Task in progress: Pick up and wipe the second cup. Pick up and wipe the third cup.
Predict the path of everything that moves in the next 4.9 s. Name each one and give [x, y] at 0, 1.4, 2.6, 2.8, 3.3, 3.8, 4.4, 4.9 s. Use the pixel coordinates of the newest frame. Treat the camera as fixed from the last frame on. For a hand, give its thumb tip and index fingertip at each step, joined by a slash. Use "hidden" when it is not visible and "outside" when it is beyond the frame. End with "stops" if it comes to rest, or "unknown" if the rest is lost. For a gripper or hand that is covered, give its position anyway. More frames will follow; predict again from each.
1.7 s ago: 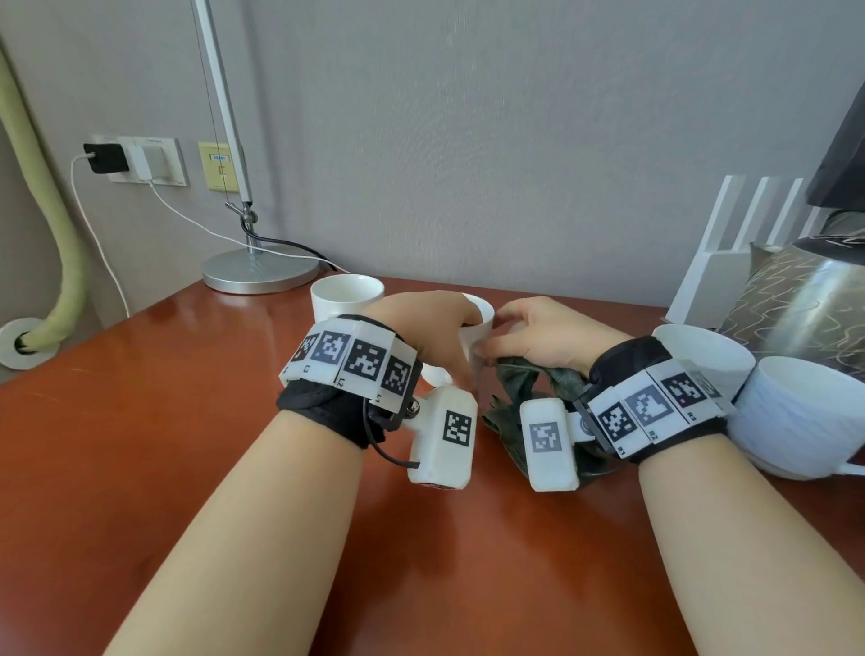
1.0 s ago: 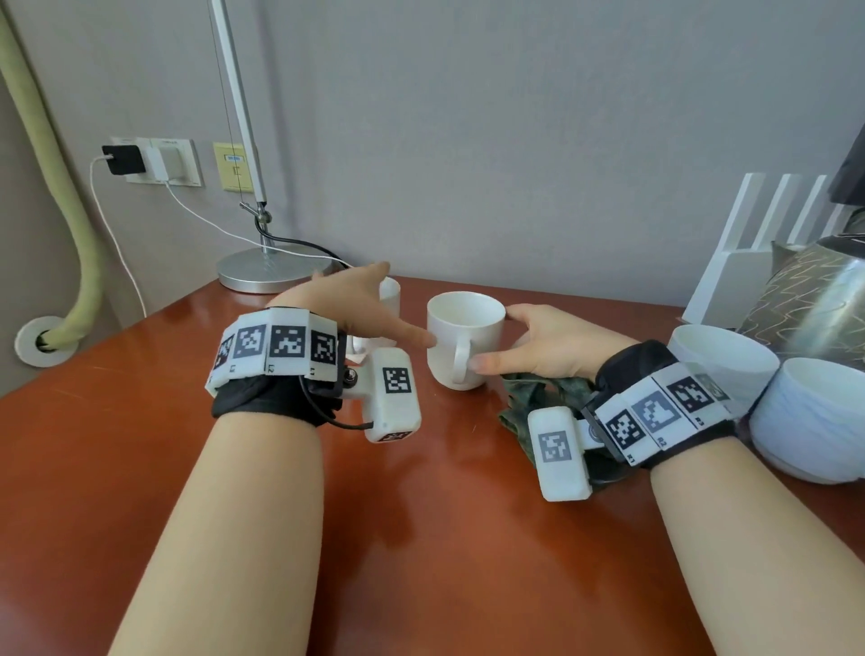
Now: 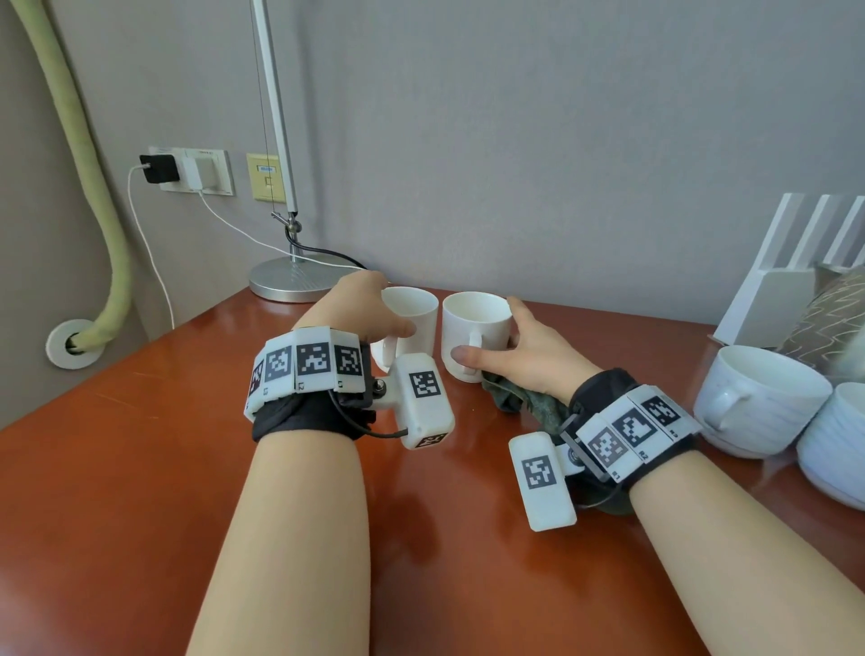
dark green cloth: [543, 413] [579, 351] outside outside outside outside outside outside
left hand: [411, 325]/[388, 311] [567, 279]/[548, 291] unknown
right hand: [453, 352]/[492, 301] [635, 209]/[591, 241] unknown

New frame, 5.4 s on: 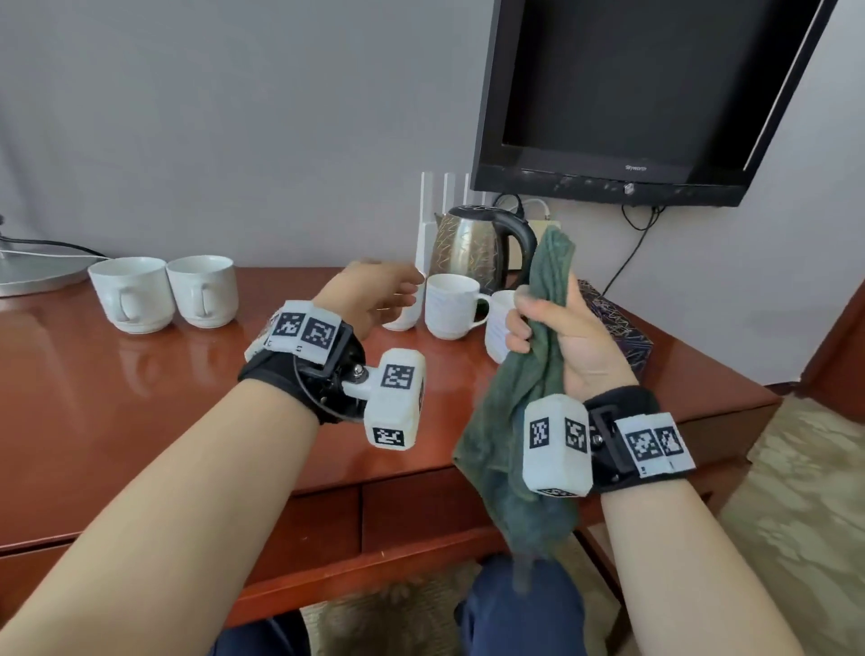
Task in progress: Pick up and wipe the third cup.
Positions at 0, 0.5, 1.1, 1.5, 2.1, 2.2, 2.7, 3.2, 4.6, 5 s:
dark green cloth: [516, 413] [558, 440] [564, 427] [571, 426] [485, 378] [463, 370] [359, 322] [283, 231] [277, 258] [282, 257]
white mug with blue streaks: [500, 326] [500, 326] [536, 316] [516, 321] [374, 220] [345, 216] [214, 161] [163, 125] [119, 101] [129, 110]
left hand: [420, 279]/[416, 280] [530, 318]/[494, 300] [534, 360]/[523, 324] [533, 360]/[518, 334] [414, 265]/[365, 244] [376, 267]/[350, 207] [258, 220]/[193, 129] [208, 174]/[117, 98] [168, 158]/[64, 62] [178, 172]/[83, 61]
right hand: [511, 304]/[529, 262] [568, 344]/[582, 293] [564, 345]/[572, 297] [578, 335]/[579, 304] [466, 285]/[488, 242] [445, 277]/[464, 239] [316, 223]/[330, 163] [245, 165]/[249, 83] [237, 192]/[184, 132] [239, 193]/[183, 129]

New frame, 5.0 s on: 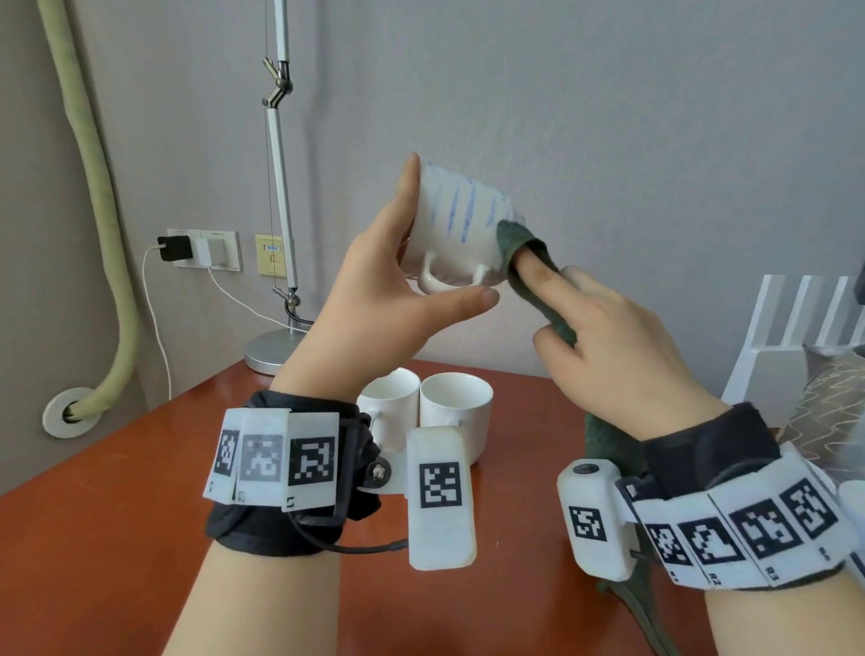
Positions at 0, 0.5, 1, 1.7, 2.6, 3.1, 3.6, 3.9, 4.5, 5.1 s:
dark green cloth: [604, 440] [594, 447] [587, 452] [601, 447] [590, 453] [582, 455] [575, 458] [565, 460] stops
white mug with blue streaks: [459, 227] [453, 230] [457, 228] [468, 230] [467, 229] [463, 248] [452, 255] [452, 267] [459, 296] [448, 294]
left hand: [480, 299]/[409, 168] [480, 298]/[411, 171] [478, 297]/[413, 169] [490, 305]/[436, 165] [488, 297]/[427, 170] [474, 319]/[429, 185] [461, 323]/[418, 192] [465, 335]/[426, 203] [471, 357]/[442, 224] [470, 361]/[433, 227]
right hand: [546, 326]/[499, 242] [535, 335]/[486, 247] [531, 337]/[487, 243] [552, 328]/[528, 214] [543, 336]/[506, 236] [533, 345]/[475, 268] [531, 347]/[473, 269] [522, 351]/[456, 288] [530, 352]/[476, 272] [518, 360]/[462, 299]

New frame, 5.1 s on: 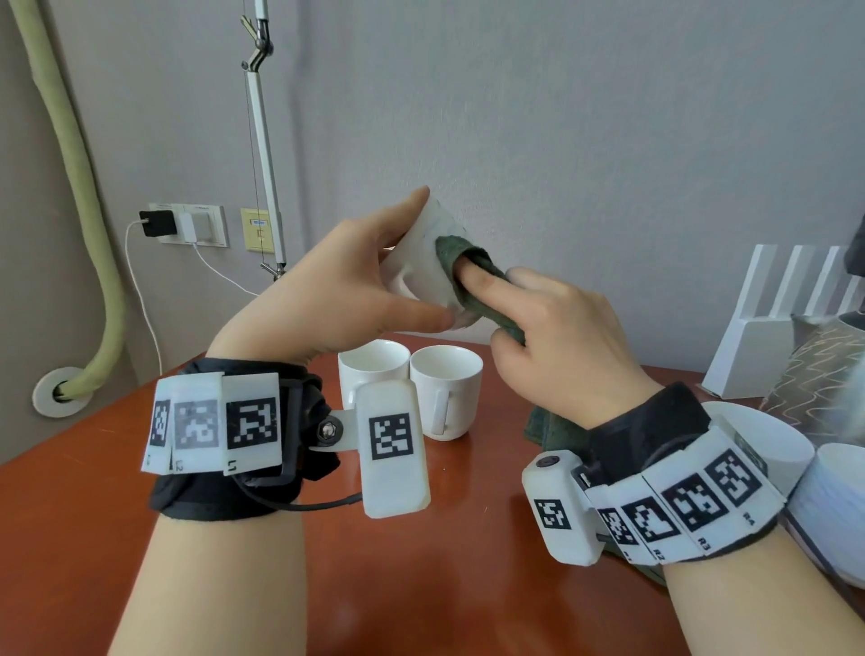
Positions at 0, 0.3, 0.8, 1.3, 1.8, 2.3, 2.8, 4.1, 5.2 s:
dark green cloth: [554, 430] [549, 432] [543, 430] [549, 431] [557, 424] [550, 431] [542, 438] [540, 444] [532, 412]
white mug with blue streaks: [435, 262] [453, 273] [455, 265] [436, 236] [451, 251] [440, 236] [432, 231] [452, 217] [497, 206]
left hand: [456, 329]/[420, 193] [459, 330]/[435, 201] [454, 330]/[441, 196] [446, 312]/[406, 170] [459, 314]/[429, 178] [448, 302]/[415, 162] [447, 296]/[414, 156] [468, 290]/[421, 148] [504, 292]/[469, 166]
right hand: [506, 329]/[449, 268] [507, 327]/[438, 263] [506, 325]/[437, 259] [517, 326]/[446, 265] [535, 314]/[479, 236] [526, 330]/[481, 235] [506, 329]/[462, 224] [500, 337]/[445, 241] [511, 238]/[551, 187]

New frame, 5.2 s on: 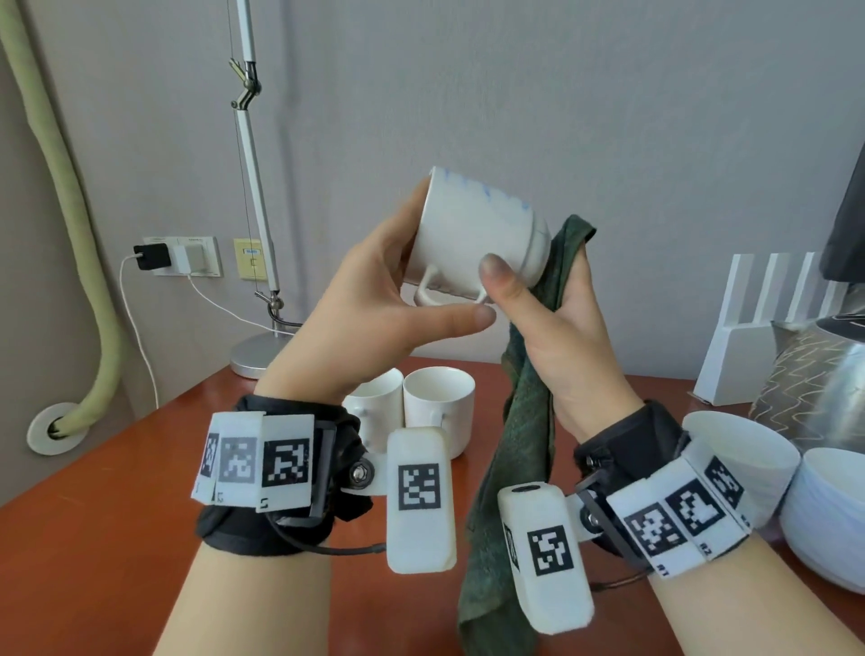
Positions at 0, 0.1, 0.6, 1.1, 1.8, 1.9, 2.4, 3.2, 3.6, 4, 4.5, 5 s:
dark green cloth: [520, 433] [524, 437] [507, 430] [520, 418] [528, 411] [525, 410] [534, 411] [552, 409] [544, 441] [523, 454] [531, 432] [533, 446]
white mug with blue streaks: [476, 237] [482, 241] [476, 246] [488, 237] [458, 236] [467, 235] [505, 219] [484, 227] [450, 224] [417, 222] [429, 227] [421, 245]
left hand: [486, 319]/[448, 199] [488, 320]/[445, 187] [463, 200]/[419, 144] [461, 198]/[422, 123] [409, 193]/[395, 149] [418, 184]/[396, 139] [450, 195]/[447, 160] [445, 216]/[395, 149] [419, 205]/[371, 150] [386, 191]/[343, 148] [360, 157]/[362, 185] [361, 182]/[399, 214]
right hand: [489, 268]/[528, 215] [482, 271]/[530, 216] [464, 299]/[525, 226] [468, 304]/[546, 208] [465, 298]/[539, 194] [463, 299]/[539, 194] [485, 289]/[569, 192] [480, 282]/[563, 171] [513, 316]/[505, 214] [483, 328]/[481, 218] [500, 312]/[524, 191] [498, 330]/[485, 242]

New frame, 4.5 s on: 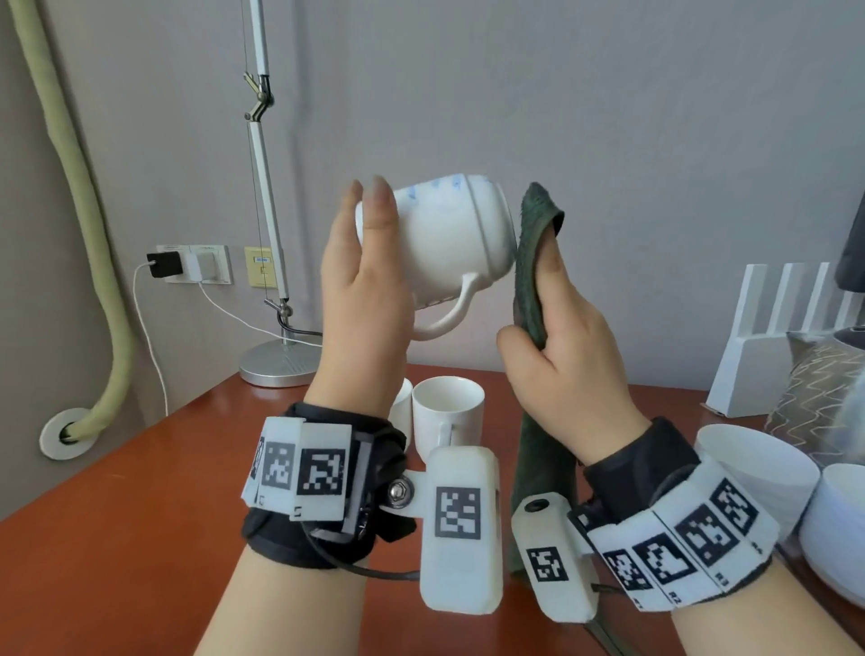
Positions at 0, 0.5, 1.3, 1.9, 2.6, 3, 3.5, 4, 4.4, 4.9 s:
dark green cloth: [543, 446] [546, 460] [524, 481] [569, 443] [531, 480] [550, 437] [535, 439] [531, 454] [562, 437] [543, 443]
white mug with blue streaks: [441, 239] [433, 257] [433, 265] [483, 276] [447, 263] [507, 257] [519, 243] [490, 248] [478, 264] [512, 249]
left hand: [374, 171]/[374, 197] [374, 195]/[412, 227] [375, 215]/[407, 238] [487, 238]/[456, 175] [438, 226]/[410, 176] [501, 234]/[433, 142] [598, 297]/[482, 163] [551, 313]/[446, 198] [510, 337]/[437, 208] [558, 311]/[464, 199]
right hand: [512, 324]/[537, 204] [510, 342]/[497, 254] [483, 377]/[473, 287] [529, 336]/[523, 223] [479, 367]/[510, 237] [487, 307]/[518, 228] [478, 312]/[585, 214] [472, 329]/[570, 214] [499, 310]/[505, 243] [536, 262]/[524, 253]

